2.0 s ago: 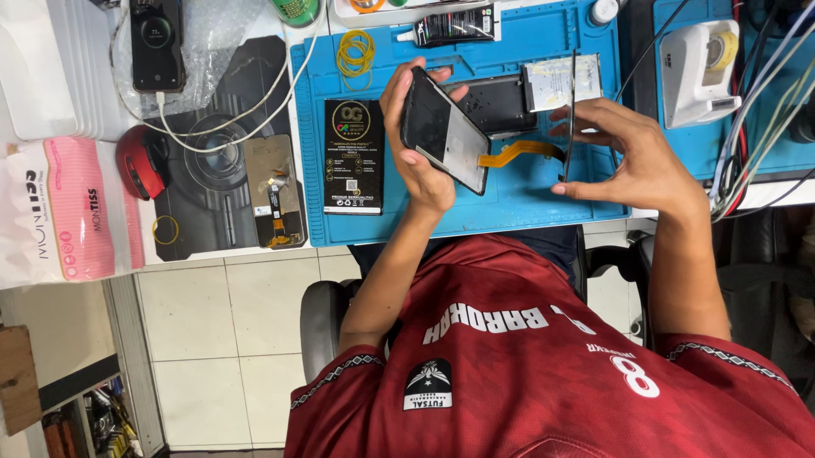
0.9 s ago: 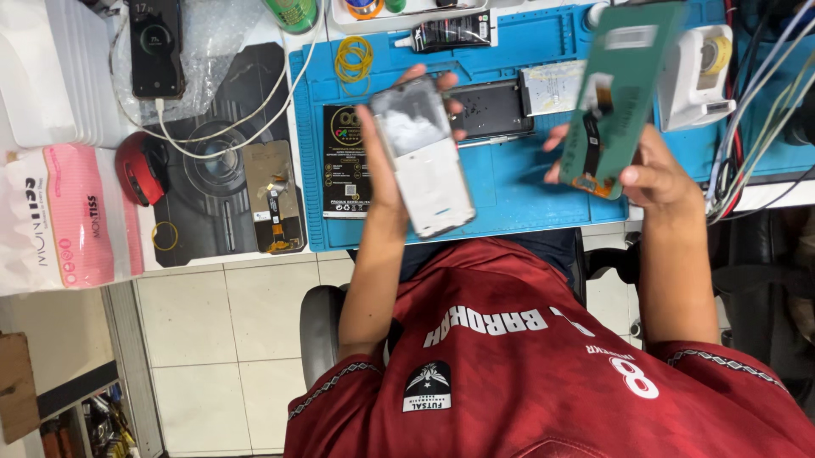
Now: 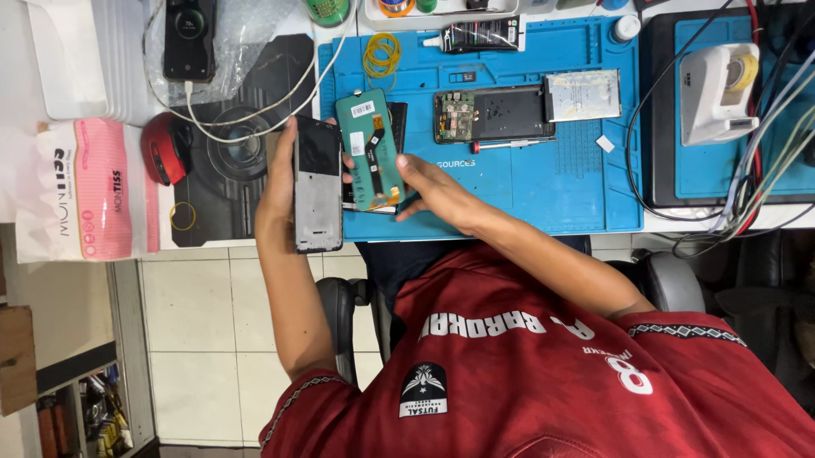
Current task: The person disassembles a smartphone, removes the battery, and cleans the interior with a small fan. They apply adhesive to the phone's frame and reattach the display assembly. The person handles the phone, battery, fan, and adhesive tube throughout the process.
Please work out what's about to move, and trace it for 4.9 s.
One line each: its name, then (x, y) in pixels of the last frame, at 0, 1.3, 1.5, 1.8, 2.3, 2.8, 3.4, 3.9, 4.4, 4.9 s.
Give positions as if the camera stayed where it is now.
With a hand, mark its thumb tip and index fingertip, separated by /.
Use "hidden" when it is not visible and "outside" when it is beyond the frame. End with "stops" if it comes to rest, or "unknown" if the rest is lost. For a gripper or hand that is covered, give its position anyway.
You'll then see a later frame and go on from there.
gray and black phone frame: (318, 184) (549, 132) (538, 141) (518, 161) (516, 149) (534, 130) (534, 130) (528, 133) (532, 135) (540, 128)
left hand: (287, 118)/(336, 128) (514, 172)/(483, 76) (483, 192)/(471, 92) (466, 210)/(469, 139) (467, 195)/(476, 122) (472, 182)/(486, 103) (472, 187)/(474, 106) (469, 188)/(468, 108) (470, 189)/(474, 108) (474, 182)/(478, 102)
right hand: (404, 157)/(385, 160) (562, 179)/(630, 65) (559, 180)/(625, 66) (550, 196)/(582, 84) (559, 185)/(590, 82) (576, 167)/(660, 53) (580, 173)/(652, 63) (576, 175)/(625, 97) (580, 180)/(626, 91) (600, 173)/(664, 84)

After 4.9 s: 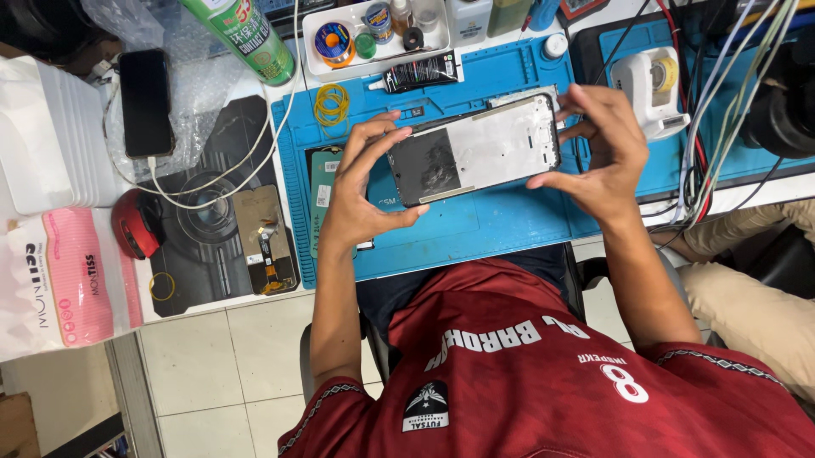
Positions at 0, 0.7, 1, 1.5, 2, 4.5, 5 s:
gray and black phone frame: (474, 150) (475, 148) (479, 144) (478, 143) (482, 147) (429, 164) (432, 172)
left hand: (425, 208)/(412, 134) (427, 206)/(414, 133) (430, 206)/(416, 133) (434, 206)/(414, 131) (436, 209)/(412, 129) (354, 143)/(391, 90) (354, 151)/(394, 99)
right hand: (535, 184)/(577, 94) (532, 176)/(562, 124) (535, 165)/(569, 143) (550, 151)/(571, 136) (582, 140)/(578, 143) unknown

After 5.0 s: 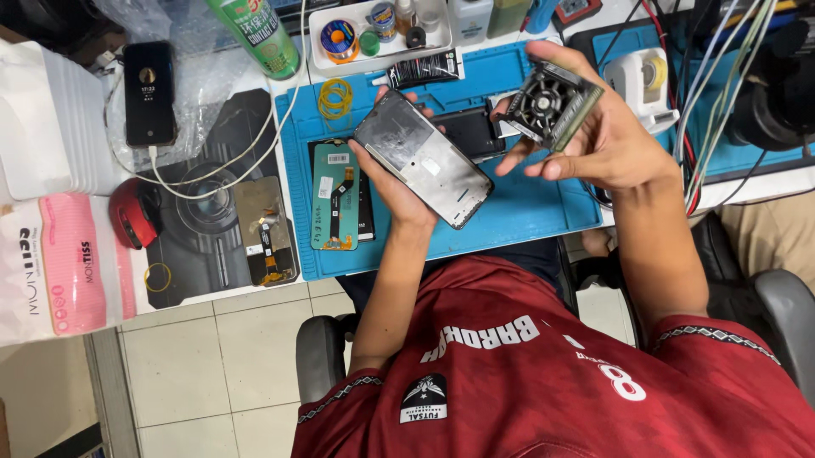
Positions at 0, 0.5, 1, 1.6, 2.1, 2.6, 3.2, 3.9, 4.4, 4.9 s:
gray and black phone frame: (422, 159) (424, 156) (436, 156) (468, 148) (461, 121) (453, 109) (440, 100) (446, 108) stops
small black and green fan: (551, 106) (517, 95) (508, 100) (485, 92) (478, 55) (480, 38) (496, 20) (495, 44) (498, 58) (505, 40)
left hand: (345, 140)/(383, 89) (349, 135)/(385, 85) (366, 126)/(405, 81) (424, 86)/(469, 80) (423, 69)/(472, 62) (412, 70)/(471, 64) (401, 68)/(458, 57) (407, 78)/(452, 74) (410, 77)/(457, 67) (410, 77)/(461, 60)
right hand: (543, 173)/(535, 48) (542, 114)/(495, 67) (512, 142)/(497, 65) (498, 140)/(484, 52) (491, 99)/(479, 12) (490, 85)/(487, 2) (486, 64)/outside (467, 86)/(511, 5) (475, 96)/(517, 18) (482, 79)/outside

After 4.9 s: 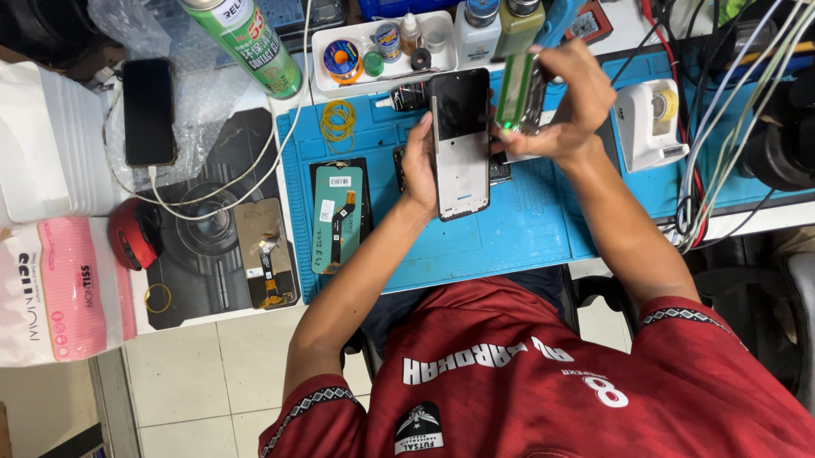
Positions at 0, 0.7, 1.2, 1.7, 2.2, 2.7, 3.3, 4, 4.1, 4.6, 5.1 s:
gray and black phone frame: (461, 144) (447, 124) (452, 119) (468, 124) (451, 121) (471, 146) (455, 200) (451, 197) (451, 199) (449, 192) (445, 184)
small black and green fan: (521, 92) (478, 125) (500, 84) (503, 86) (489, 122) (529, 101) (480, 235) (455, 227) (456, 208) (507, 141) (495, 214)
left hand: (424, 114)/(475, 100) (400, 107)/(464, 92) (413, 108)/(470, 104) (436, 110)/(489, 116) (417, 107)/(474, 102) (427, 129)/(490, 125) (420, 186)/(472, 176) (411, 182)/(468, 184) (412, 183)/(467, 180) (410, 180)/(471, 174) (408, 184)/(462, 164)
right hand: (496, 126)/(539, 52) (485, 158)/(475, 91) (488, 122)/(499, 53) (493, 124)/(506, 47) (500, 156)/(480, 92) (516, 141)/(534, 58) (480, 256)/(479, 191) (456, 249)/(465, 193) (455, 240)/(467, 181) (491, 170)/(523, 111) (507, 240)/(498, 177)

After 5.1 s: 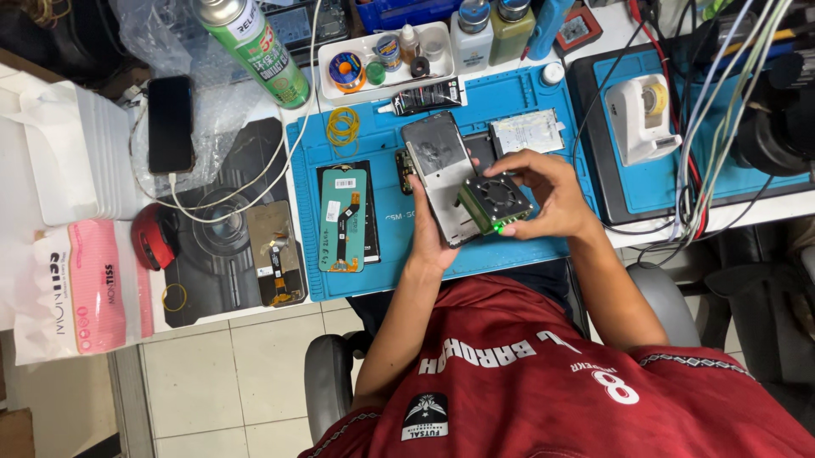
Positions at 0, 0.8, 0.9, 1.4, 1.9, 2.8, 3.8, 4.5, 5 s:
gray and black phone frame: (446, 178) (455, 180) (456, 179) (449, 179) (474, 191) (448, 177) (448, 176) (452, 178) (464, 183)
small black and green fan: (494, 204) (468, 202) (466, 211) (479, 158) (491, 148) (482, 192) (483, 212) (512, 144) (492, 147)
left hand: (409, 178)/(462, 158) (414, 181)/(473, 170) (415, 180)/(475, 172) (406, 183)/(465, 165) (438, 181)/(491, 189) (420, 186)/(458, 160) (409, 176)/(474, 163) (411, 176)/(473, 165) (426, 183)/(479, 178)
right hand: (506, 228)/(496, 167) (480, 233)/(471, 169) (483, 238)/(468, 175) (482, 197)/(489, 131) (485, 185)/(505, 119) (496, 222)/(489, 157) (499, 242)/(486, 180) (512, 181)/(525, 114) (494, 184)/(506, 115)

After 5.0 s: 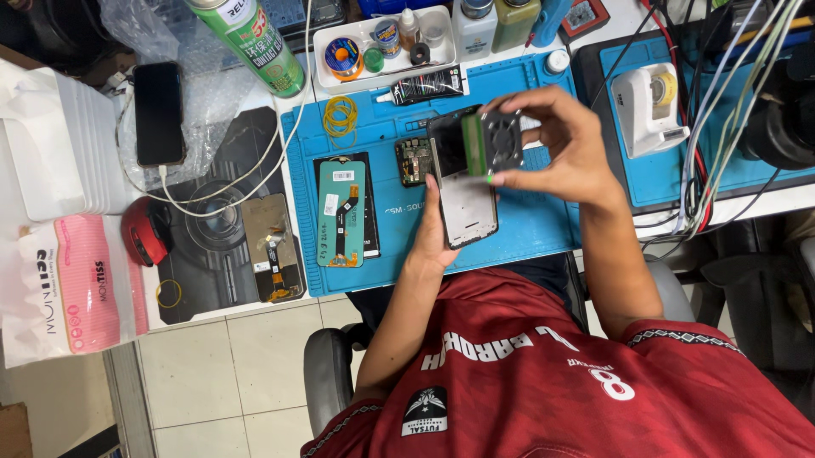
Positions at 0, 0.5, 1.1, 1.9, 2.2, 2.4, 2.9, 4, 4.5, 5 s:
gray and black phone frame: (463, 178) (465, 179) (466, 179) (518, 268) (519, 267) (525, 265) (481, 186) (447, 202) (445, 220) (445, 218)
small black and green fan: (493, 142) (508, 125) (526, 117) (698, 160) (709, 173) (705, 172) (555, 164) (528, 193) (518, 192) (518, 192)
left hand: (426, 179)/(479, 172) (429, 179)/(482, 171) (427, 177)/(488, 168) (454, 260)/(555, 195) (453, 260)/(548, 180) (459, 266)/(534, 167) (443, 175)/(506, 172) (418, 190)/(427, 170) (450, 203)/(411, 174) (433, 197)/(409, 181)
right hand: (495, 180)/(507, 110) (499, 166)/(524, 91) (517, 158)/(547, 83) (727, 194)/(705, 100) (736, 192)/(712, 113) (737, 191)/(712, 114) (562, 205)/(561, 129) (524, 221)/(525, 163) (449, 87)/(472, 61) (472, 75)/(471, 62)

